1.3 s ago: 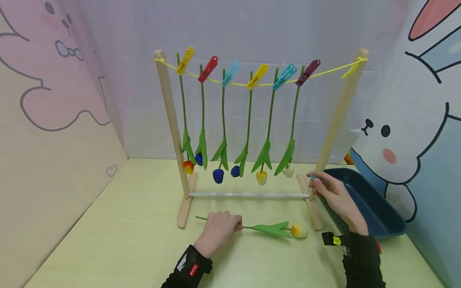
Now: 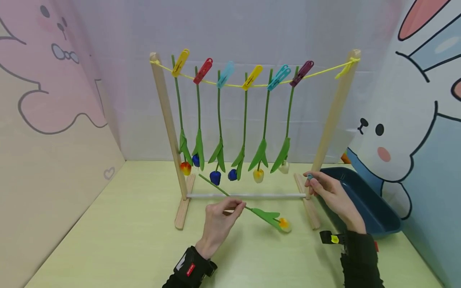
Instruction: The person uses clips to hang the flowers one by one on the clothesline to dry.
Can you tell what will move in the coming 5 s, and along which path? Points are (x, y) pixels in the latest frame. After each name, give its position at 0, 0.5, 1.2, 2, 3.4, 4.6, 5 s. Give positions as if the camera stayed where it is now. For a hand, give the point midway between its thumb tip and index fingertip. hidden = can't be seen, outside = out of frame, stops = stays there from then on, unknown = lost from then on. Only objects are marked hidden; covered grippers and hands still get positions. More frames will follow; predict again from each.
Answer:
yellow-orange artificial tulip: (256, 211) (257, 206) (269, 201) (288, 180) (305, 155) (311, 139) (311, 139)
light blue clothespin: (310, 178) (311, 176) (319, 174) (333, 144) (338, 91) (342, 61) (343, 57)
left hand: (244, 206) (243, 199) (267, 190) (290, 166) (308, 133) (315, 116) (315, 117)
right hand: (305, 179) (307, 177) (314, 168) (330, 139) (340, 89) (347, 53) (349, 47)

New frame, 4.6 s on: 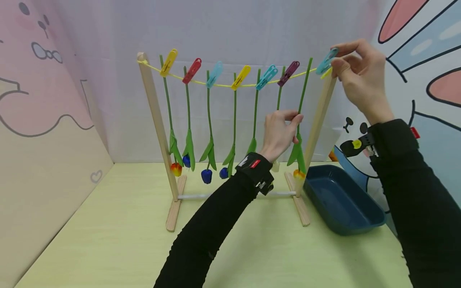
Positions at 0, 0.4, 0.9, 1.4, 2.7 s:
light blue clothespin: (326, 62) (327, 58) (323, 59) (319, 62) (314, 66)

